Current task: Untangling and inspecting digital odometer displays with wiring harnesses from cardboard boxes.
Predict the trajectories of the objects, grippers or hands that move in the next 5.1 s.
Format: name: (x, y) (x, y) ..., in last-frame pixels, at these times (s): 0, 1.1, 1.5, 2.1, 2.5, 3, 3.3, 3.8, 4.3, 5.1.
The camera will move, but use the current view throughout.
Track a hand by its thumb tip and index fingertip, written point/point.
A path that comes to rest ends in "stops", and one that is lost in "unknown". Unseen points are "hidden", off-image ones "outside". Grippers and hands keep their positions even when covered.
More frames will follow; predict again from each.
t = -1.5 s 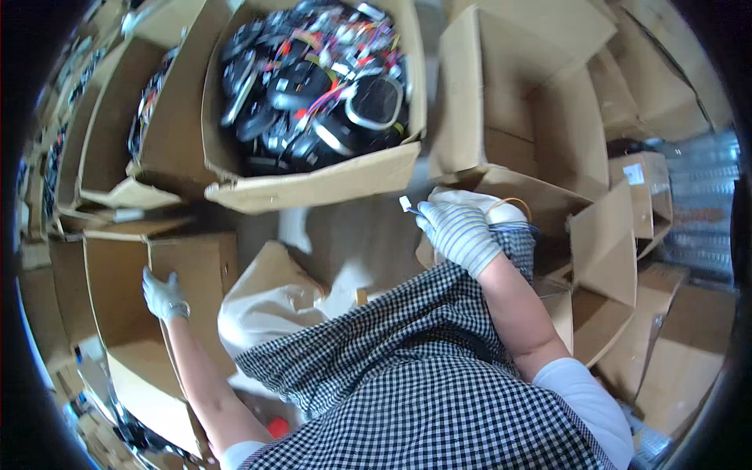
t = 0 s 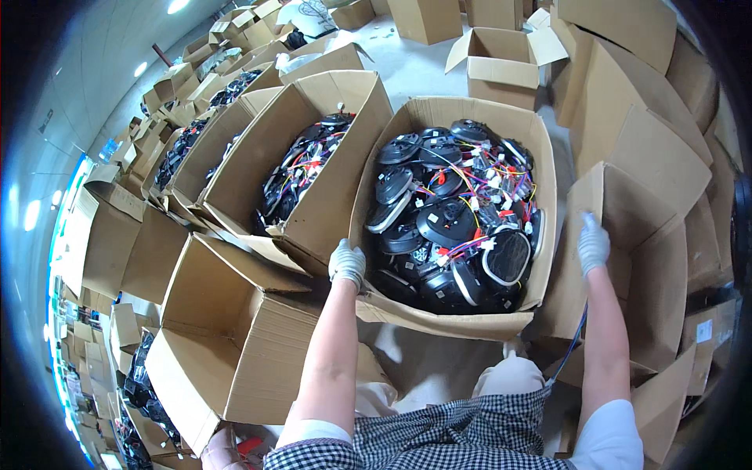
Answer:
large cardboard box of displays: (452, 211) (462, 195) (448, 175) (453, 163) (443, 181) (435, 193) (437, 190) (437, 184) (455, 188) (455, 188)
test cable with white plug: (584, 311) hidden hidden hidden hidden hidden hidden hidden (564, 210) (623, 178)
black oval display with wire harness: hidden hidden (448, 203) (448, 203) (448, 203) (448, 203) (448, 203) (448, 203) (461, 178) (413, 246)
left hand: (356, 247)/(348, 246) (359, 268)/(350, 273) (319, 240)/(314, 234) (316, 135)/(305, 136) (309, 142)/(291, 152) (416, 206)/(409, 188) (461, 225)/(455, 209) (495, 195)/(475, 172) (411, 114)/(425, 123) (363, 215)/(360, 207)
right hand: (586, 226)/(582, 217) (549, 212)/(558, 223) (545, 241)/(552, 241) (548, 246)/(555, 243) (538, 212)/(550, 218) (533, 212)/(544, 219) (535, 212)/(545, 220) (536, 216)/(548, 221) (569, 220)/(568, 198) (648, 126)/(645, 131)

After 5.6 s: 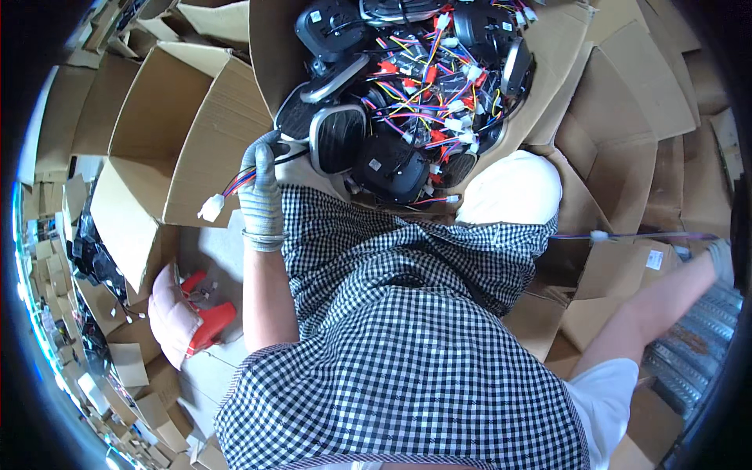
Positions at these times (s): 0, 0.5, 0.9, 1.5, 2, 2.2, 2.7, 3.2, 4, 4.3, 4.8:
open, mostly empty cardboard box: (174, 147) (174, 147) (174, 147) (174, 147) (174, 147) (174, 147) (174, 147) (174, 147) (174, 147) (143, 172) (164, 199)
test cable with white plug: (670, 236) (440, 140) (325, 143) (321, 201) (323, 202) (323, 216) (324, 219) (314, 236) (342, 215) (345, 220) (387, 203)
black oval display with wire harness: (338, 139) (335, 142) (334, 134) (332, 138) (334, 138) (332, 139) (331, 139) (332, 140) (116, 140) hidden hidden
left hand: (261, 140)/(274, 129) (220, 189)/(229, 178) (199, 247)/(200, 229) (311, 212)/(304, 190) (308, 217)/(308, 191) (307, 222)/(312, 198) (311, 225)/(310, 201) (330, 132)/(313, 104) (124, 148)/(128, 146) (174, 206)/(164, 200) (196, 220)/(192, 211)
right hand: (724, 225)/(723, 225) (473, 133)/(461, 116) (320, 152)/(321, 143) (324, 210)/(328, 217) (334, 201)/(325, 230) (333, 210)/(332, 240) (322, 218)/(320, 231) (319, 241)/(317, 250) (339, 221)/(343, 232) (349, 224)/(351, 237) (391, 207)/(382, 219)

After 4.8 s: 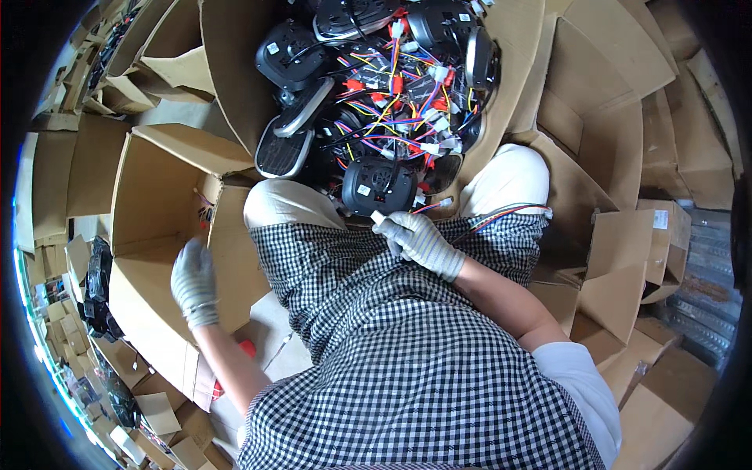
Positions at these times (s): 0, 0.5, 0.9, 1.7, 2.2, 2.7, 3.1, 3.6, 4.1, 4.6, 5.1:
test cable with white plug: (380, 219) (440, 208) (372, 235) (384, 259) (397, 257) (434, 110) (446, 113) (389, 90) outside (353, 230) (390, 212)
black oval display with wire harness: (283, 148) (283, 148) (287, 151) (317, 168) (318, 166) (323, 164) (315, 173) (329, 178) (328, 182) (328, 196) (336, 189)
black oval display with wire harness: hidden hidden hidden hidden hidden hidden hidden hidden (320, 28) (296, 170) (285, 167)
left hand: (210, 254)/(206, 247) (408, 184)/(406, 165) (370, 248)/(367, 220) (389, 271)/(383, 245) (395, 265)/(391, 247) (379, 259)/(376, 252) (199, 291)/(222, 238) (268, 233)/(296, 210) (262, 248)/(287, 223) (428, 273)/(432, 232) (363, 241)/(364, 213)
right hand: (383, 223)/(378, 234) (438, 213)/(427, 223) (382, 241)/(394, 235) (393, 266)/(400, 261) (402, 256)/(407, 258) (436, 108)/(421, 115) (448, 114)/(439, 113) (392, 89)/(383, 103) outside (374, 238)/(357, 219) (395, 219)/(395, 215)

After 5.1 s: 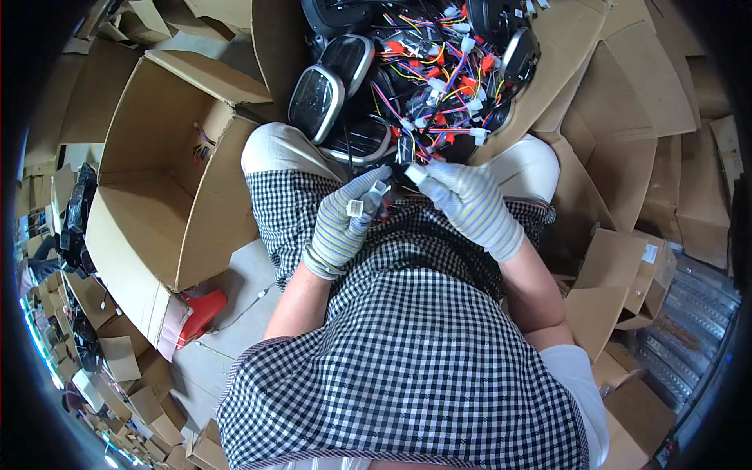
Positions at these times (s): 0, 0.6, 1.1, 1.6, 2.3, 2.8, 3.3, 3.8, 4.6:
test cable with white plug: (416, 174) (406, 217) (406, 214) (412, 205) (405, 119) (384, 81) (386, 217) (386, 186) (375, 208)
black oval display with wire harness: (357, 141) (355, 140) (356, 143) (357, 143) (342, 140) (350, 141) (356, 134) (368, 148) (376, 156)
black oval display with wire harness: (315, 103) (318, 103) (320, 104) (321, 102) (280, 108) (280, 106) (282, 110) (287, 112) (292, 110)
black oval display with wire harness: (347, 63) (347, 63) (347, 63) (347, 63) (347, 63) (340, 68) (323, 86) (329, 96) (334, 98)
left hand: (383, 197)/(385, 170) (398, 200)/(400, 206) (398, 196)/(402, 199) (406, 221)/(411, 196) (271, 204)/(304, 185) (295, 197)/(322, 183) (398, 227)/(398, 184) (368, 207)/(368, 184) (360, 223)/(365, 192)
right hand: (421, 182)/(420, 179) (424, 214)/(427, 211) (409, 217)/(418, 211) (418, 209)/(426, 203) (406, 121)/(412, 125) (390, 89)/(383, 103) (386, 217)/(379, 223) (395, 182)/(389, 198) (389, 208)/(386, 232)

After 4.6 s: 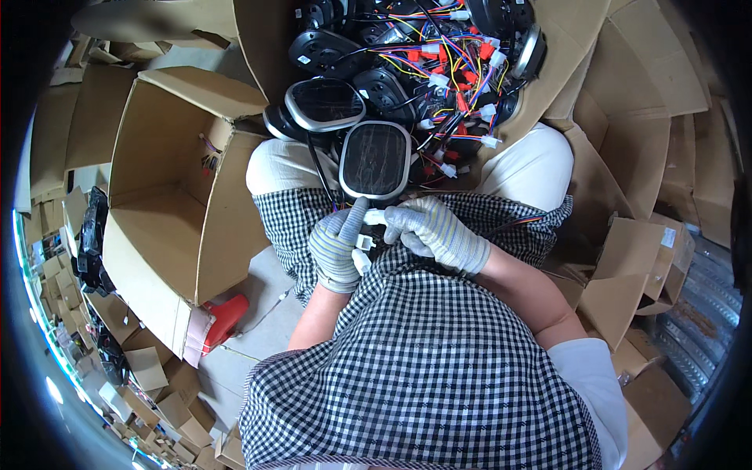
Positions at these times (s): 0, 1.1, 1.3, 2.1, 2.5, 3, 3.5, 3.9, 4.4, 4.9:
test cable with white plug: (376, 216) (376, 215) (439, 153) (348, 135) (352, 178) (398, 187) (390, 220) (391, 218) (438, 102) (347, 151)
black oval display with wire harness: (375, 160) (373, 159) (374, 160) (367, 163) (359, 151) (368, 158) (370, 161) (370, 161) (377, 163) (365, 168)
black oval display with wire harness: hidden hidden hidden (377, 36) (397, 112) (396, 118) (398, 118) (397, 117) (400, 118) (396, 113)
black oval display with wire harness: (325, 54) (325, 54) (325, 54) (325, 54) (325, 54) (325, 54) (325, 54) (325, 54) (325, 54) (317, 78)
left hand: (364, 229)/(367, 198) (363, 226)/(367, 198) (354, 207)/(353, 189) (366, 227)/(354, 195) (413, 239)/(423, 209) (376, 200)/(372, 189) (380, 222)/(380, 213) (379, 218)/(379, 211) (383, 218)/(384, 209) (344, 205)/(343, 184)
right hand: (390, 216)/(389, 239) (380, 213)/(380, 230) (436, 154)/(428, 173) (348, 141)/(347, 118) (367, 191)/(355, 178) (403, 200)/(408, 197) (398, 226)/(399, 217) (399, 221)/(400, 217) (432, 113)/(429, 120) (366, 153)/(361, 151)

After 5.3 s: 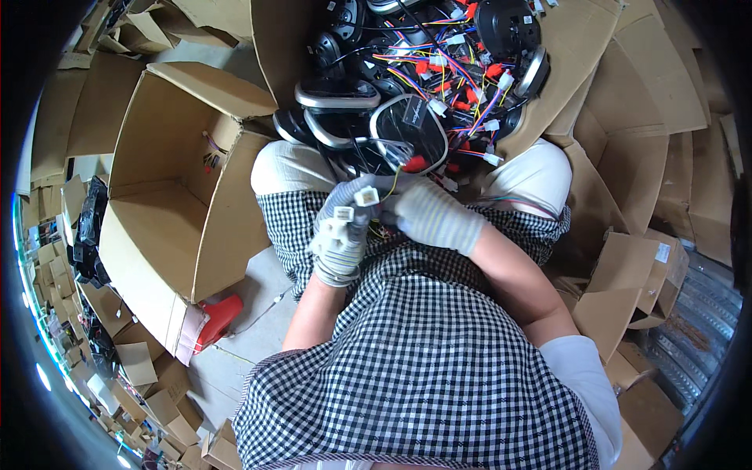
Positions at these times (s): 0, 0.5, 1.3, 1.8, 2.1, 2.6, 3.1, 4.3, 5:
test cable with white plug: (385, 207) (406, 192) (397, 228) (395, 226) (395, 228) (477, 71) (352, 137) (402, 201) (417, 198)
black oval display with wire harness: (358, 162) (370, 167) (384, 175) (384, 172) (386, 174) (389, 177) (380, 178) (369, 168) (378, 174)
black oval display with wire harness: (409, 134) (411, 136) (411, 136) (412, 137) (413, 136) (413, 140) (412, 162) (413, 144) (414, 142)
black oval display with wire harness: hidden hidden hidden hidden hidden outside (389, 11) (396, 75) (353, 75)
left hand: (371, 208)/(369, 178) (382, 206)/(373, 190) (393, 238)/(390, 222) (392, 237)/(390, 219) (394, 239)/(393, 221) (370, 215)/(377, 203) (330, 199)/(348, 180) (393, 209)/(400, 188) (396, 222)/(394, 199)
right hand: (389, 211)/(385, 204) (417, 187)/(404, 205) (398, 232)/(399, 245) (400, 228)/(397, 241) (398, 227)/(398, 245) (485, 74)/(476, 73) (377, 133)/(377, 129) (427, 98)/(424, 93) (440, 198)/(440, 197)

